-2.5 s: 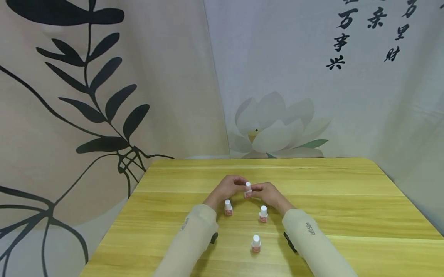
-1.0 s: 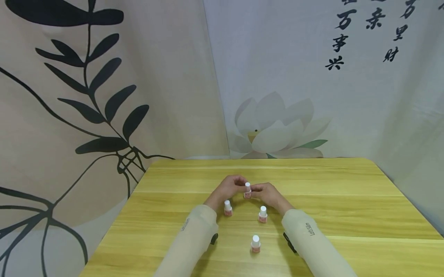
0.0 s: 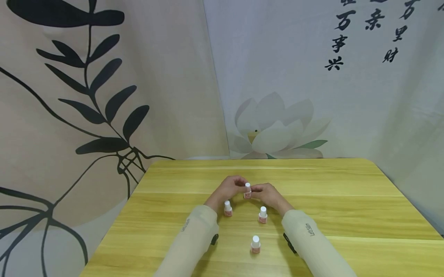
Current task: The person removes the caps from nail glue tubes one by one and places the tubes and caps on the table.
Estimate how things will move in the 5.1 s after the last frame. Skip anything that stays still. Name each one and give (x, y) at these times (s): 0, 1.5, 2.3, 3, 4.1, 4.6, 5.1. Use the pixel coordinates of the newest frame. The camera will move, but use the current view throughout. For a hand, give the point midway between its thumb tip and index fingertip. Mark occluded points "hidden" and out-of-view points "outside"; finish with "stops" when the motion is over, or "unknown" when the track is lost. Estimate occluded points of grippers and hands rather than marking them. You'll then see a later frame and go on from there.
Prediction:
white glue cap with brush: (248, 185) (247, 186) (247, 186) (247, 183) (245, 178) (244, 176) (242, 175)
left hand: (245, 186) (245, 186) (245, 186) (245, 184) (243, 179) (242, 177) (240, 175)

